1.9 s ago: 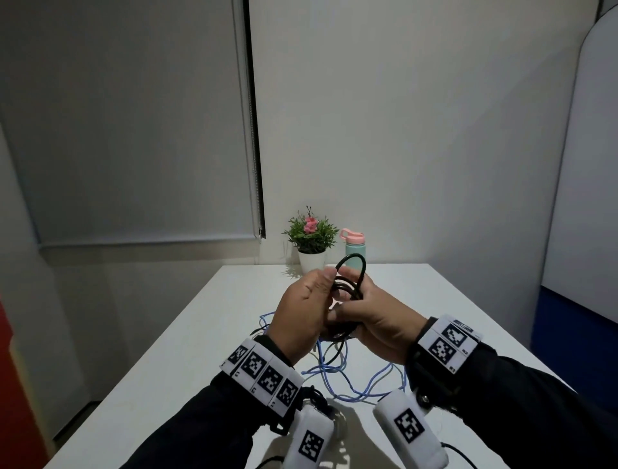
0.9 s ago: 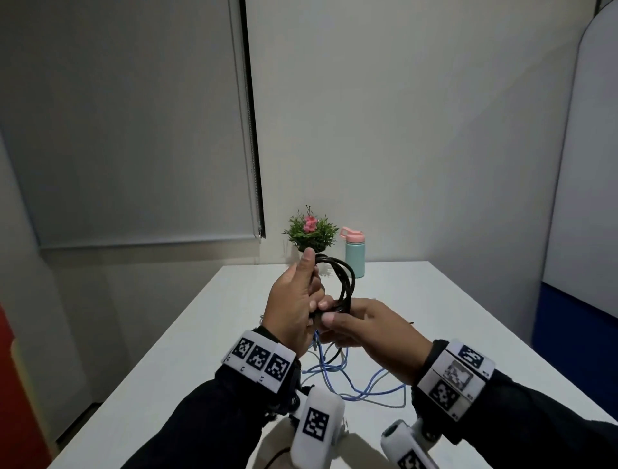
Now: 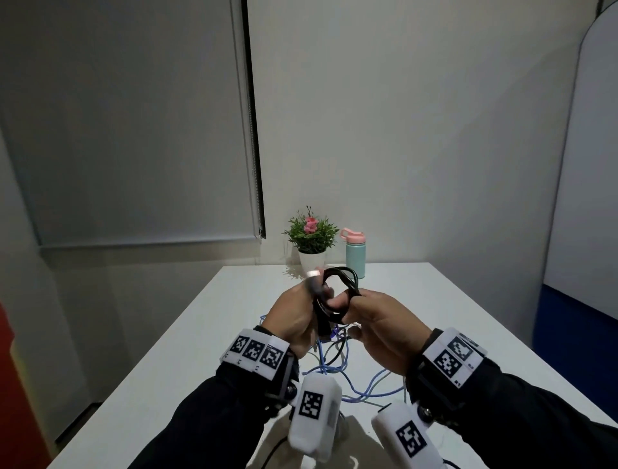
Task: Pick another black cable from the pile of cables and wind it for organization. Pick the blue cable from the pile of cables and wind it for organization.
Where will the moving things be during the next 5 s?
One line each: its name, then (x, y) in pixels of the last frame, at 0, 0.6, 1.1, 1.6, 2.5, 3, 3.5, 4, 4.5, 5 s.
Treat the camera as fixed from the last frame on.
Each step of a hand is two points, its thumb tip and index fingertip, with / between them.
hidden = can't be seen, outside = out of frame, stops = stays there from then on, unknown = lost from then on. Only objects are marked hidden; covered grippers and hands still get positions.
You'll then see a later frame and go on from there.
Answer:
thick black cable: (337, 293) (343, 311) (342, 292) (340, 308) (318, 426) stops
blue network cable: (348, 379) (348, 379) (348, 379) (348, 379) (321, 360) (355, 213) (348, 289) (341, 272) (345, 253) (324, 228)
left hand: (321, 265)/(337, 295) (320, 263)/(340, 283) (289, 264)/(306, 273) (328, 293)/(342, 303) (318, 359)/(303, 337) (306, 292)/(307, 298) (293, 250)/(300, 254) (300, 272)/(305, 277) (311, 272)/(316, 274) (319, 308)/(318, 312)
right hand: (340, 320)/(331, 310) (343, 288)/(336, 300) (358, 281)/(351, 294) (351, 299)/(342, 277) (338, 359)/(336, 368) (384, 195)/(371, 196) (399, 275)/(390, 265) (368, 301)/(380, 283) (366, 240)/(361, 202) (339, 206)/(350, 223)

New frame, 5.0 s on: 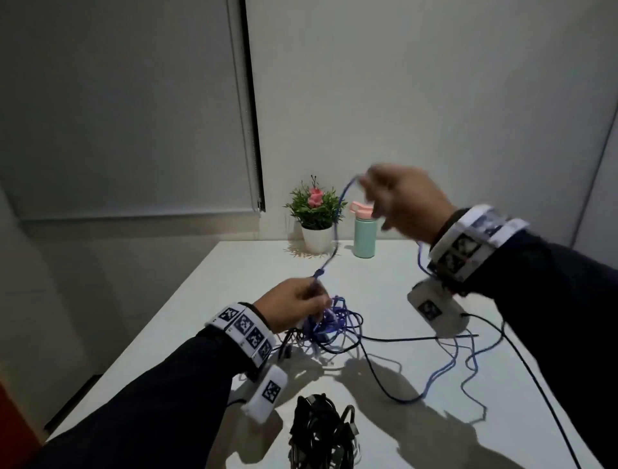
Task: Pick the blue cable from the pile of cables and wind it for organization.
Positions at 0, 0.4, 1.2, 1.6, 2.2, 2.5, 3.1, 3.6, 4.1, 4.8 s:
blue network cable: (340, 208) (330, 161) (432, 204) (365, 307) (365, 244) (325, 294) (298, 260) (315, 263) (301, 264) (267, 236)
left hand: (328, 302)/(327, 307) (260, 206)/(277, 213) (311, 256)/(316, 274) (360, 267)/(345, 242) (345, 283)/(338, 300) (310, 234)/(334, 225) (288, 221)/(323, 203) (308, 234)/(335, 281) (317, 247)/(330, 275) (292, 228)/(302, 206)
right hand: (357, 177)/(372, 199) (403, 148)/(399, 172) (444, 87)/(435, 116) (370, 260)/(375, 281) (392, 247)/(385, 263) (333, 322)/(342, 336) (330, 307)/(331, 308) (327, 226)/(342, 239) (321, 282)/(330, 282) (305, 317)/(305, 313)

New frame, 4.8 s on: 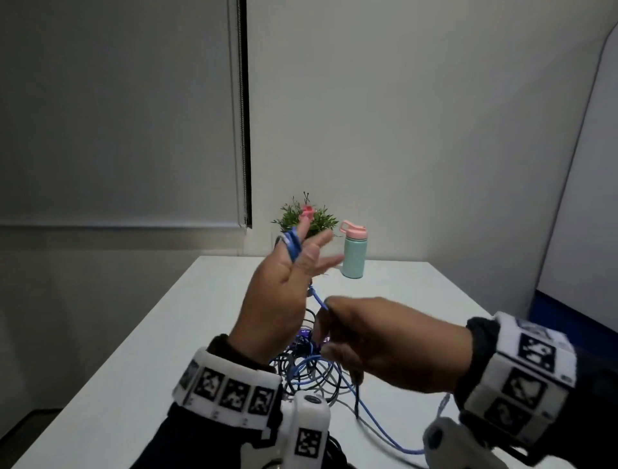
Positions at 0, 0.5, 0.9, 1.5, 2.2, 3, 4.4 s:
blue network cable: (295, 251) (329, 276) (322, 273) (319, 272) (324, 288) (347, 313) (326, 298)
left hand: (311, 244)/(322, 221) (307, 245)/(324, 264) (328, 259)/(343, 281) (330, 263)/(349, 285) (312, 263)/(303, 290) (337, 269)/(342, 304) (320, 267)/(318, 293)
right hand: (323, 344)/(323, 339) (339, 292)/(343, 282) (337, 268)/(341, 275) (339, 283)/(346, 287) (351, 283)/(342, 225) (349, 295)/(348, 293) (331, 307)/(323, 307)

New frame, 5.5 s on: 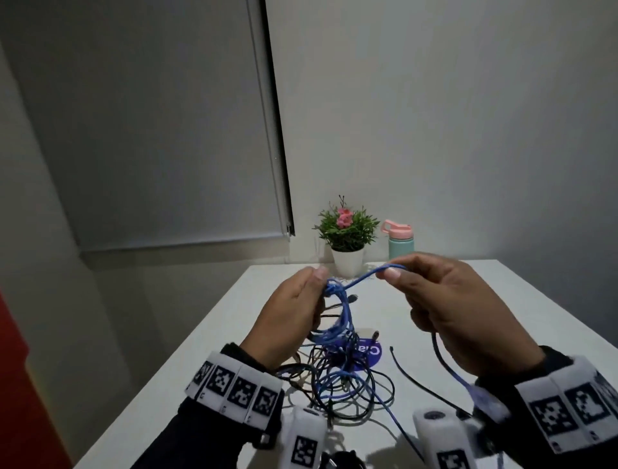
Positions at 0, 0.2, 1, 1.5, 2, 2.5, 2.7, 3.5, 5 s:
blue network cable: (333, 311) (361, 317) (335, 294) (352, 307) (355, 319) (369, 340) (368, 326) (356, 296) (367, 321)
left hand: (325, 267)/(323, 298) (356, 323)/(354, 313) (335, 289)/(342, 291) (351, 280)/(354, 303) (349, 295)/(351, 310) (357, 329)/(356, 331) (371, 325)/(363, 316) (350, 305)/(344, 313) (375, 310)/(374, 305)
right hand: (385, 272)/(377, 274) (387, 279)/(378, 286) (355, 311)/(340, 305) (359, 318)/(369, 332) (370, 308)/(371, 321) (398, 281)/(386, 284) (371, 315)/(392, 338) (359, 318)/(350, 322) (375, 304)/(366, 314)

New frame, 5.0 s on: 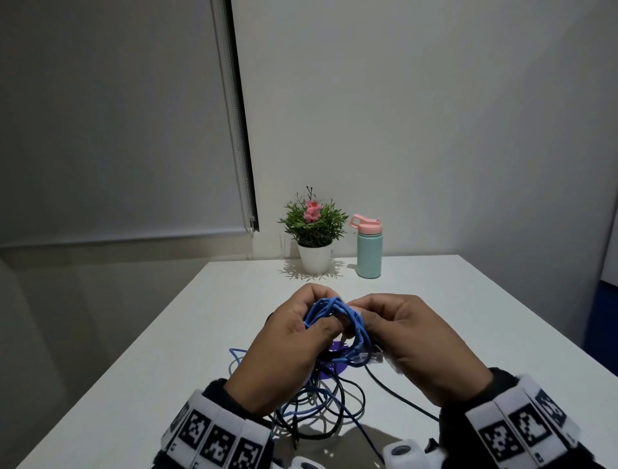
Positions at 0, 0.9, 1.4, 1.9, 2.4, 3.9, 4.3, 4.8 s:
blue network cable: (338, 329) (328, 303) (321, 340) (323, 306) (328, 320) (360, 458) (363, 451) (366, 443)
small black cable coil: hidden hidden hidden hidden hidden outside (329, 434) (356, 433)
left hand: (349, 317)/(346, 310) (320, 281)/(322, 310) (311, 286)/(313, 321) (323, 285)/(328, 306) (318, 280)/(307, 296) outside outside/(326, 399) outside/(320, 423)
right hand: (347, 308)/(337, 320) (330, 321)/(335, 328) (349, 310)/(348, 317) (334, 318)/(319, 313) (327, 336)/(313, 339) (365, 450)/(359, 440) (359, 423)/(348, 444) (384, 440)/(369, 411)

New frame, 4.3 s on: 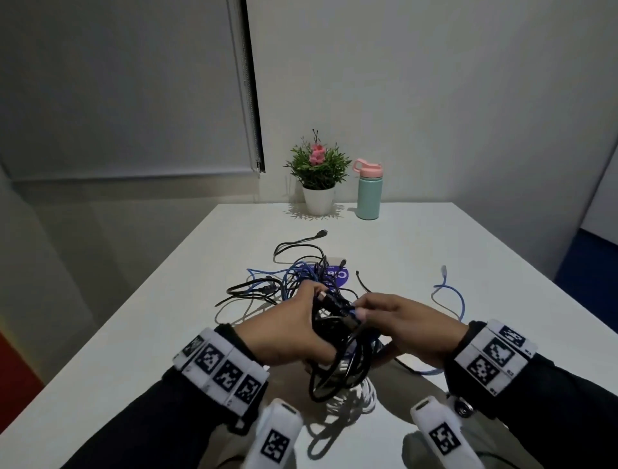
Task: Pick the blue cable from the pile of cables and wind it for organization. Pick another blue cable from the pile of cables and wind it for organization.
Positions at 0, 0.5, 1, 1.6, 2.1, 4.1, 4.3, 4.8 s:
thick black cable: (343, 360) (394, 365) (400, 392) (415, 255) (389, 277) (376, 276) stops
blue network cable: (355, 334) (358, 327) (363, 346) (402, 223) (393, 253) (396, 247) stops
blue network cable: (420, 372) (420, 372) (420, 372) (420, 372) (420, 372) (335, 198) (323, 170) (374, 167)
small black cable coil: (331, 314) (351, 316) (356, 336) (399, 208) (369, 245) (364, 248) stops
coiled white cable: (355, 396) (355, 396) (349, 385) (379, 222) hidden (376, 231) stops
left hand: (333, 357)/(329, 294) (339, 353)/(325, 307) (337, 364)/(334, 365) (358, 291)/(360, 284) (359, 340)/(361, 305) (262, 178)/(266, 203) (303, 187)/(302, 211) (299, 219)/(300, 224)
right hand: (355, 307)/(346, 322) (373, 319)/(362, 301) (373, 356)/(363, 329) (403, 224)/(402, 227) (383, 231)/(397, 242) (427, 196)/(430, 161) (368, 226)/(344, 142) (468, 117)/(450, 139)

